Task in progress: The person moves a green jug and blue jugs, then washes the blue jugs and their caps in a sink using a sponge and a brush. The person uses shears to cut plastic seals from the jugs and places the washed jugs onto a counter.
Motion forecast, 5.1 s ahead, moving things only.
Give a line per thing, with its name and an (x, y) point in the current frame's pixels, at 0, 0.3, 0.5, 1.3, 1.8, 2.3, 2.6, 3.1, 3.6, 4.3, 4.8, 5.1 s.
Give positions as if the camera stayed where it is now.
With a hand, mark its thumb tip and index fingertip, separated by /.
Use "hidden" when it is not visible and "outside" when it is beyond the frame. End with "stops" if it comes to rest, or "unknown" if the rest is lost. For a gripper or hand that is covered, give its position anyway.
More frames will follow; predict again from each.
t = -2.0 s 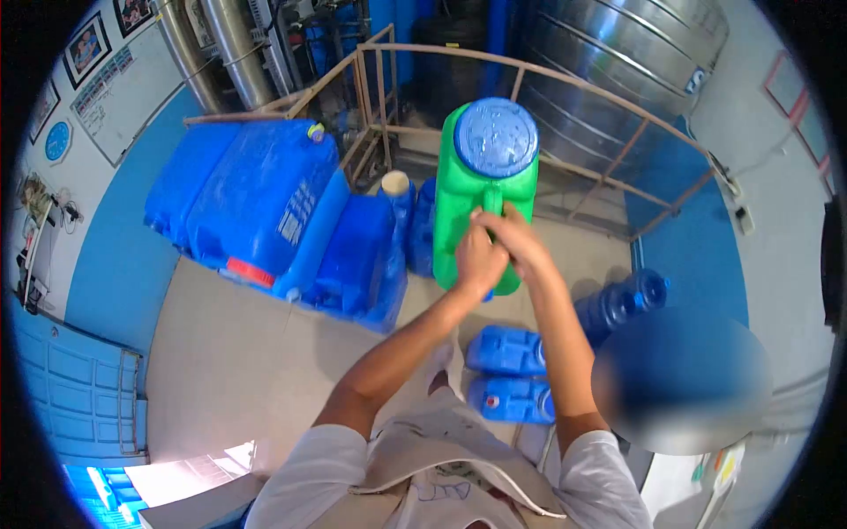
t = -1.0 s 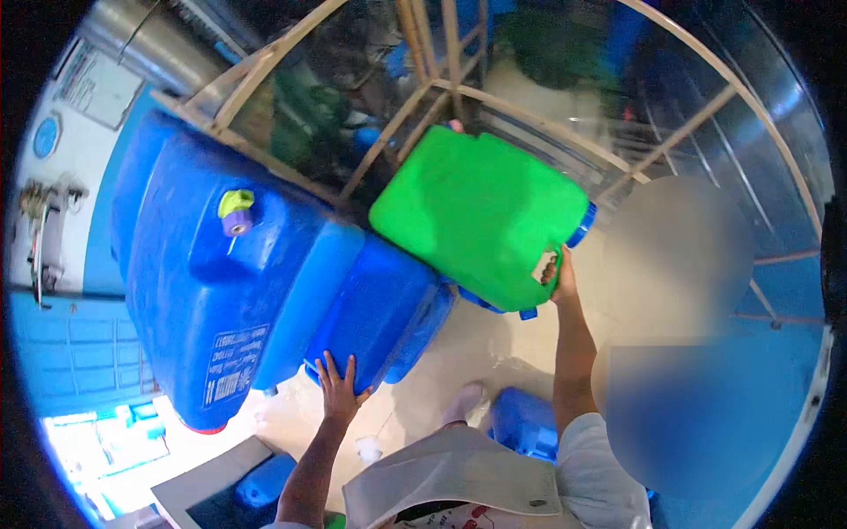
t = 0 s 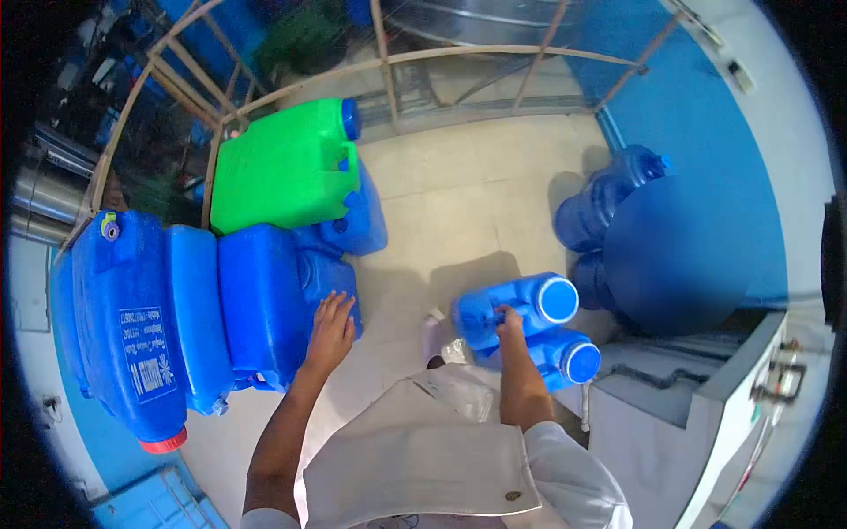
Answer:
blue jug with pink spigot: (510, 309) (491, 323) (481, 355) hidden (687, 509) (679, 513) (678, 511) (676, 509) (674, 508) (689, 475) stops
large round blue jug cap: (557, 300) (584, 329) (677, 425) hidden outside outside outside outside outside (752, 469) (766, 449) (762, 457)
teal-handled scissors: hidden hidden hidden hidden (759, 405) (759, 405) (759, 405) (759, 405) (759, 405) (759, 405) (758, 404) (760, 476)
white printed plastic seal: (557, 320) (565, 357) (621, 429) hidden hidden outside outside outside outside (757, 473) (776, 439) (778, 447)
left hand: (351, 314)/(350, 289) (516, 379)/(499, 359) (575, 443)/(550, 418) unknown
right hand: (499, 301)/(500, 300) (490, 376)/(494, 355) (554, 519)/(545, 507) unknown

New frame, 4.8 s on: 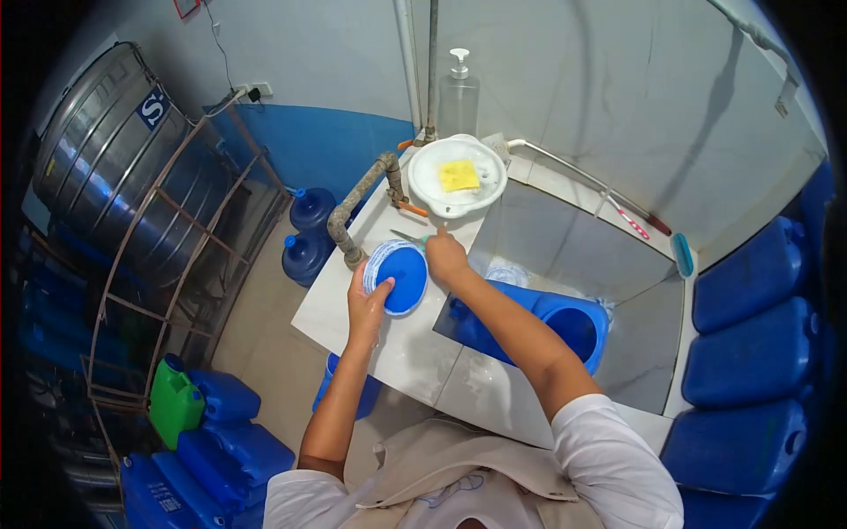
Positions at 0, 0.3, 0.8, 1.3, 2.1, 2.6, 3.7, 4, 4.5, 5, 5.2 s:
large round blue jug cap: (397, 276) (438, 272) (525, 288) (526, 290) (562, 242) (578, 212) (508, 206) (502, 266) (507, 213) (507, 223) (494, 222)
teal-handled scissors: (418, 241) (487, 275) (543, 290) (528, 249) (612, 228) (625, 268) (592, 254) (566, 255) (535, 280) (527, 286) (529, 290)
white printed plastic seal: (375, 262) (422, 245) (523, 255) (513, 256) (593, 241) (596, 258) hidden hidden hidden hidden hidden
left hand: (392, 275)/(381, 254) (431, 246)/(427, 239) (531, 260)/(528, 255) (534, 259)/(533, 256) (552, 240)/(546, 229) (565, 212)/(561, 202) (492, 190)/(499, 175) (507, 220)/(509, 216) (486, 224)/(500, 192) (479, 225)/(509, 192) (465, 223)/(498, 196)
right hand: (431, 247)/(435, 245) (490, 279)/(482, 287) (555, 290)/(540, 315) (555, 267)/(565, 252) (616, 238)/(627, 234) (635, 277)/(642, 273) (609, 252)/(589, 251) (555, 245)/(566, 251) (546, 268)/(546, 286) (555, 285)/(567, 308) (541, 285)/(555, 303)

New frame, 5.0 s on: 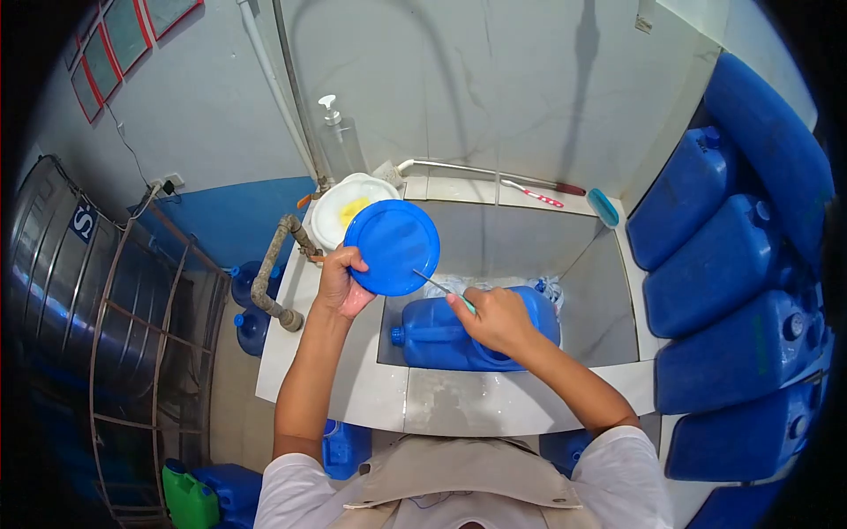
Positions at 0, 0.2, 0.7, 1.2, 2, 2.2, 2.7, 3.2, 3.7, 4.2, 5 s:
blue jug with pink spigot: (474, 331) (474, 331) (474, 331) (474, 331) (474, 331) (474, 331) (476, 332) (501, 298) (500, 290) (500, 286) (457, 312)
large round blue jug cap: (392, 247) (381, 251) (283, 272) (362, 282) (446, 251) (474, 255) (345, 295) stops
teal-handled scissors: (450, 294) (454, 296) (364, 303) (353, 312) stops
yellow sponge: (352, 209) (352, 209) (352, 209) (348, 198) (459, 226) (425, 230) (490, 217) (537, 208) (531, 216) (513, 279) (522, 277)
left hand: (362, 260)/(385, 219) (349, 262)/(377, 227) (265, 276)/(272, 250) (323, 256)/(354, 255) (419, 223)/(449, 222) (422, 231)/(451, 227) (383, 311)/(366, 283) (495, 274)/(480, 264) (494, 262)/(480, 259) (490, 264)/(475, 257) (427, 290)/(424, 290)
right hand: (454, 288)/(479, 303) (441, 292)/(466, 303) (354, 305)/(373, 301) (354, 215)/(353, 197) (458, 233)/(466, 219) (434, 237)/(436, 224) (469, 315)/(473, 309) (544, 203)/(531, 207) (528, 222)/(531, 211) (514, 296)/(506, 285) (514, 284)/(520, 274)

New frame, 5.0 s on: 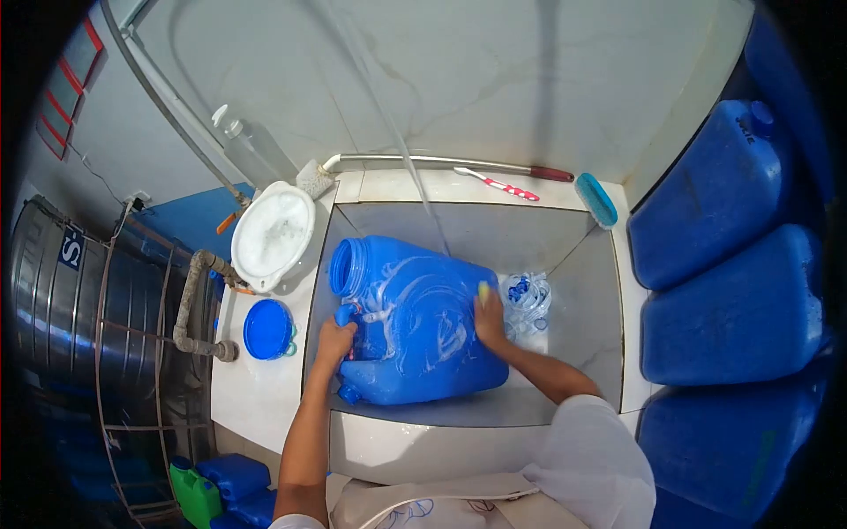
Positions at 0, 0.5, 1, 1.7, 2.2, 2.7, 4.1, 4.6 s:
blue jug with pink spigot: (417, 321) (419, 326) (445, 325) (468, 299) (455, 315) (444, 334) (409, 326) (415, 322)
yellow sponge: (483, 292) (499, 310) (496, 262) (551, 231) (489, 269) (475, 276) (366, 308) (479, 332)
left hand: (353, 320)/(352, 317) (350, 323)/(348, 320) (397, 326)/(384, 322) (480, 288)/(467, 247) (465, 310)/(457, 272) (432, 360)/(436, 329) (343, 294)/(337, 290) (348, 282)/(333, 264)
right hand: (476, 298)/(485, 284) (479, 313)/(490, 301) (499, 258)/(486, 260) (548, 233)/(543, 229) (495, 269)/(499, 262) (485, 276)/(470, 271) (371, 318)/(369, 305) (461, 341)/(474, 324)

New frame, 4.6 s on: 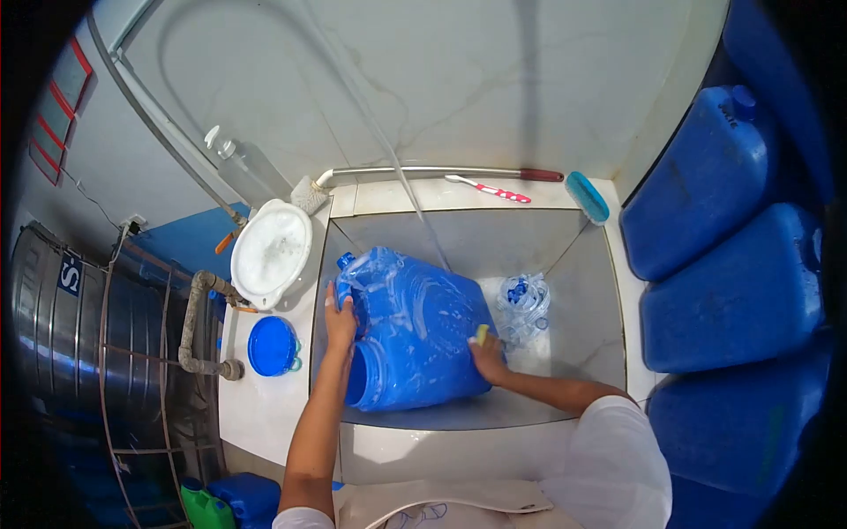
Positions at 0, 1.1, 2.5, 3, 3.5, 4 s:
blue jug with pink spigot: (417, 331) (444, 325) (408, 507) (409, 504) (425, 444) (439, 422)
yellow sponge: (480, 336) (461, 233) hidden hidden hidden hidden
left hand: (349, 294)/(333, 278) (404, 287)/(397, 292) outside outside (431, 462)/(437, 452) (427, 516)/(423, 512)
right hand: (464, 346)/(475, 328) (460, 247)/(460, 228) unknown

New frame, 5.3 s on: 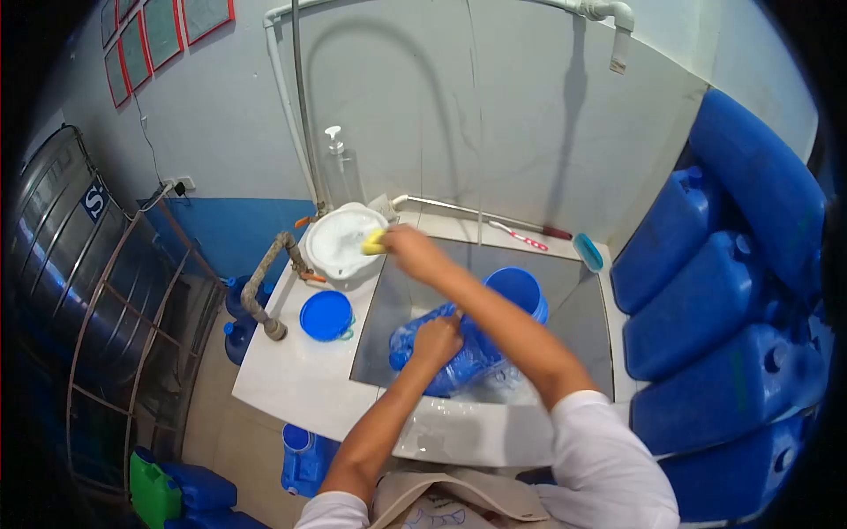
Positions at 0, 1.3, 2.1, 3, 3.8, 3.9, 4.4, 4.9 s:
blue jug with pink spigot: (466, 337) (482, 297) (452, 336) (398, 313) (363, 304) (353, 297) (348, 295) (370, 310)
yellow sponge: (375, 242) (354, 230) (354, 230) hidden hidden hidden hidden hidden
pink and white toothbrush: (520, 237) (463, 235) (469, 272) (528, 297) (522, 296) (517, 286) (502, 269) (520, 292)
left hand: (455, 330)/(460, 313) (473, 264)/(458, 256) (426, 350)/(422, 342) (268, 286)/(262, 276) (230, 274)/(231, 261) (223, 272)/(221, 258) (222, 280)/(216, 265) (235, 286)/(230, 274)
right hand: (392, 245)/(383, 240) (473, 208)/(470, 212) (487, 265)/(489, 266) (562, 307)/(554, 296) (553, 308)/(545, 295) (544, 302)/(538, 289) (522, 283)/(514, 274) (559, 302)/(550, 296)

